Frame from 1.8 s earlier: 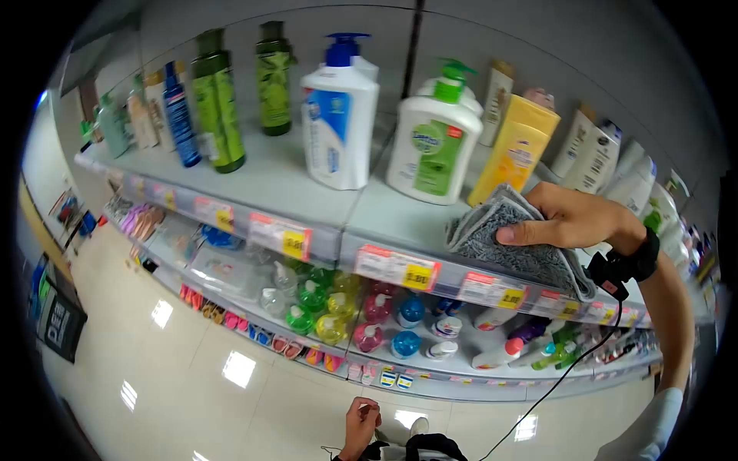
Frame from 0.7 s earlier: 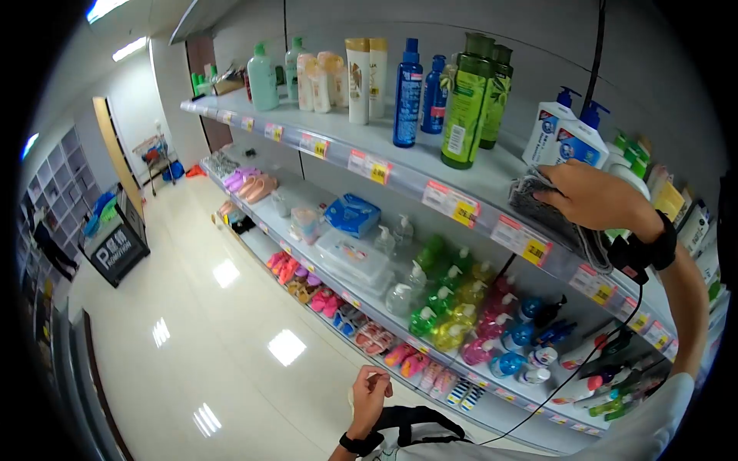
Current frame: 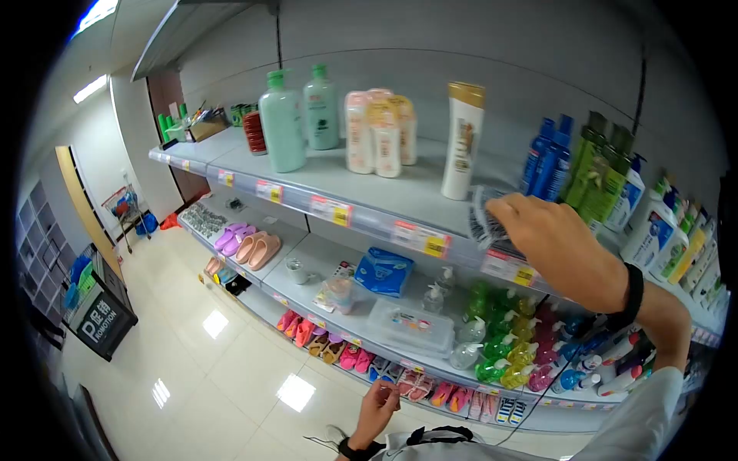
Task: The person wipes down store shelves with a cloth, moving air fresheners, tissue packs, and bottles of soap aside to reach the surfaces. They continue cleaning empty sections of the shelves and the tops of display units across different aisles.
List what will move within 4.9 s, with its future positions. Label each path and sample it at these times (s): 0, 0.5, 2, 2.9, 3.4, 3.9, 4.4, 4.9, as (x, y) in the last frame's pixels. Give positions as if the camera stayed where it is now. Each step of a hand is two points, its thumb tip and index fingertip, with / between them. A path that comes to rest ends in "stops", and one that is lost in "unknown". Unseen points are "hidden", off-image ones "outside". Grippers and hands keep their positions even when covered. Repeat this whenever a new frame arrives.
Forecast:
gray cleaning cloth: (494, 219) (372, 191) (214, 157) (188, 147) (164, 150) (163, 148) (167, 145) (158, 122)
left hand: (395, 389)/(393, 387) (293, 366)/(293, 364) (193, 280)/(195, 282) (171, 256)/(171, 255) (156, 264)/(157, 263) (152, 250)/(153, 249) (150, 221)/(151, 221) (155, 206)/(156, 205)
right hand: (526, 237)/(507, 209) (375, 196)/(379, 185) (209, 165)/(211, 156) (184, 149)/(192, 148) (161, 151)/(167, 149) (153, 153)/(165, 145) (165, 151)/(167, 141) (162, 139)/(158, 134)

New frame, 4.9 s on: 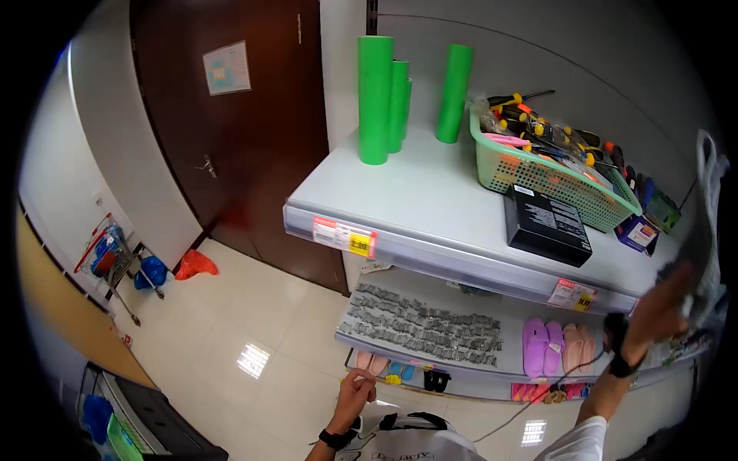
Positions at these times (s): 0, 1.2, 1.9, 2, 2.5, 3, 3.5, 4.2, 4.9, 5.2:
gray cleaning cloth: (699, 236) (421, 189) (536, 140) (638, 162) (632, 260) (635, 270) (658, 281) (692, 300) (670, 253) (685, 281)
left hand: (372, 380)/(372, 376) (323, 354)/(324, 352) (332, 354)/(333, 352) (344, 356)/(344, 355) (386, 371)/(386, 370) (441, 397)/(443, 393) (476, 402)/(476, 400) (565, 406)/(567, 402) (589, 387)/(593, 382) (591, 390)/(594, 385)
right hand: (667, 273)/(685, 268) (404, 210)/(424, 179) (585, 100)/(580, 106) (692, 143)/(672, 143) (646, 266)/(646, 238) (618, 282)/(618, 256) (653, 290)/(650, 274) (688, 314)/(686, 296) (673, 257)/(663, 246) (688, 286)/(680, 280)

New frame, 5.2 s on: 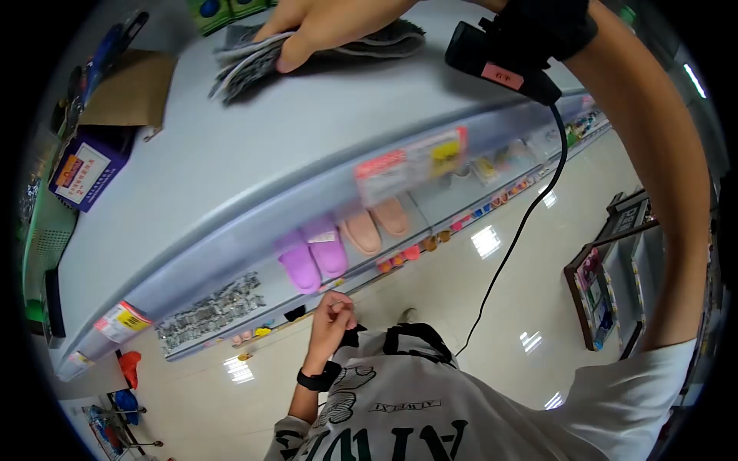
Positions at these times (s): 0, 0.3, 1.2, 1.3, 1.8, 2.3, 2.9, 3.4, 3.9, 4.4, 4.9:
gray cleaning cloth: (306, 52) (464, 75) (372, 1) (374, 2) (448, 38) (437, 42) (472, 76) (418, 43) (400, 37) (432, 77) hidden
left hand: (349, 308)/(350, 300) (409, 314)/(411, 307) (397, 293)/(398, 288) (393, 291)/(392, 286) (388, 280)/(389, 274) (362, 329)/(359, 325) (419, 390)/(417, 388) (392, 397)/(390, 395) (374, 400)/(373, 395) (376, 390)/(377, 385) (396, 380)/(395, 375)
right hand: (312, 58)/(303, 62) (495, 93)/(425, 95) (379, 8)/(341, 1) (383, 10)/(341, 0) (487, 62)/(423, 33) (490, 58)/(420, 35) (517, 93)/(461, 64) (442, 50)/(400, 25) (421, 45)/(382, 34) (486, 91)/(414, 64) unknown

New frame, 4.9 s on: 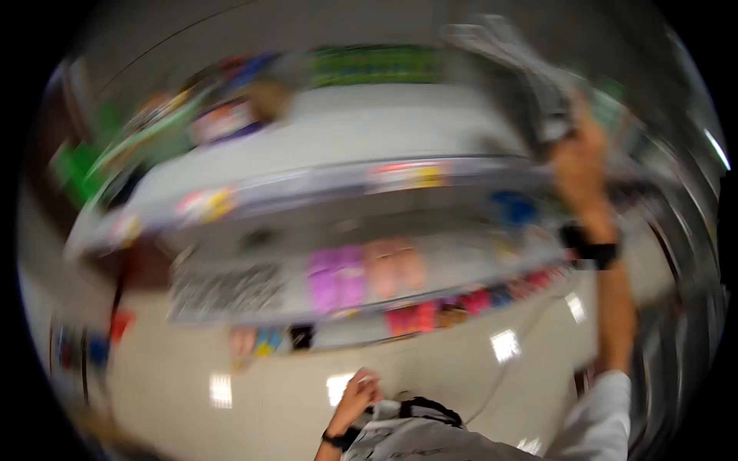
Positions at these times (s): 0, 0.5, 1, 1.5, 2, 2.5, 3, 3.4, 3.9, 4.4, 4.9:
gray cleaning cloth: (525, 75) (519, 375) (572, 389) (623, 357) (652, 369) (660, 386) (667, 379) (673, 377) hidden hidden hidden
left hand: (362, 389)/(362, 386) (483, 365)/(484, 357) (572, 385)/(568, 380) (617, 356)/(616, 353) (652, 363)/(649, 365) (659, 380)/(656, 382) (669, 373)/(668, 374) (674, 372)/(671, 371) (673, 377)/(671, 380) (668, 366)/(666, 368) (668, 352)/(666, 354)
right hand: (500, 136)/(489, 83) (534, 379)/(528, 366) (582, 398)/(582, 392) (629, 374)/(629, 374) (653, 371)/(649, 379) (667, 383)/(662, 388) (671, 381)/(663, 386) (678, 378)/(673, 377) unknown

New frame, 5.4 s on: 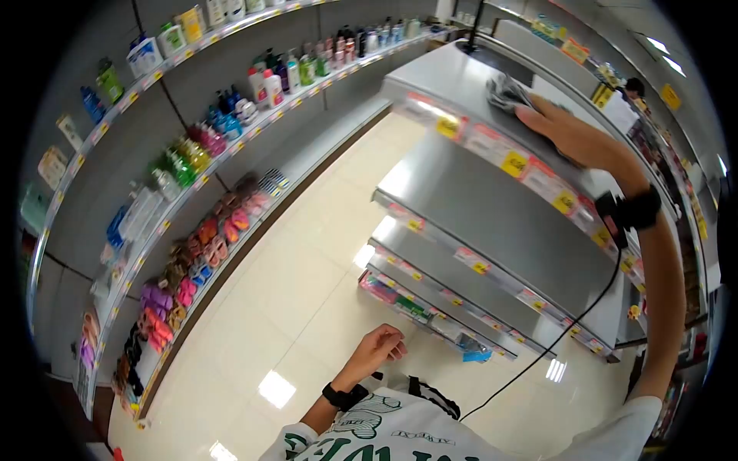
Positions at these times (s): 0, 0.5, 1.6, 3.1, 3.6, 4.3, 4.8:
gray cleaning cloth: (519, 101) (451, 78) (597, 158) (679, 244) (662, 209) (655, 188) (619, 166)
left hand: (397, 334)/(402, 337) (362, 325)/(368, 328) unknown
right hand: (523, 107)/(519, 96) (448, 79)/(433, 66) (589, 169)/(572, 141) (677, 253)/(674, 230) (663, 223)/(655, 197) (645, 179)/(641, 167) (627, 177)/(610, 153)

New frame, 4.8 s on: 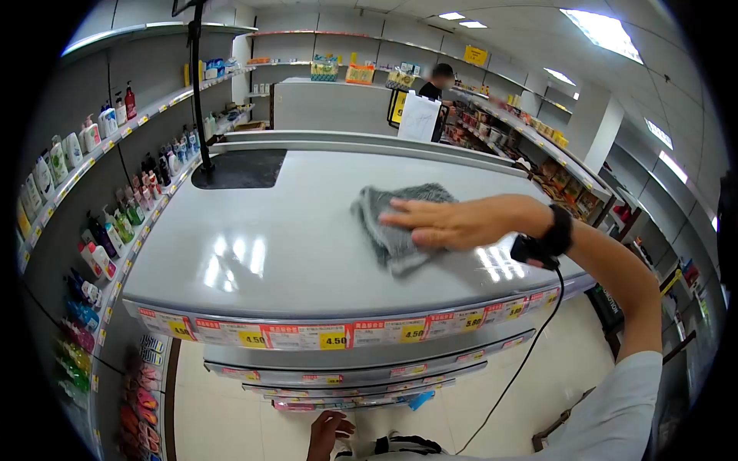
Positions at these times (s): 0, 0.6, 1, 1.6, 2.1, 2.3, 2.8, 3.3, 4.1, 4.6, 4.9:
gray cleaning cloth: (404, 225) (366, 181) (267, 229) (284, 219) (369, 135) (535, 167) (519, 394) (531, 343) (528, 295) (537, 292) (489, 314)
left hand: (337, 414)/(343, 415) (316, 423)/(324, 421) (310, 422)/(317, 419) (281, 432)/(292, 433) (301, 437)/(308, 437) (312, 433)/(319, 434) (475, 424)/(474, 414) (521, 344)/(508, 338) (525, 313)/(516, 304) (530, 314)/(527, 297) (486, 324)/(485, 306)
right hand: (416, 239)/(389, 211) (355, 199)/(346, 174) (271, 262)/(251, 224) (333, 241)/(270, 207) (399, 130)/(396, 106) (569, 159)/(572, 119) (535, 385)/(524, 382) (548, 347)/(536, 339) (534, 319)/(536, 305) (538, 324)/(544, 304) (515, 336)/(522, 312)

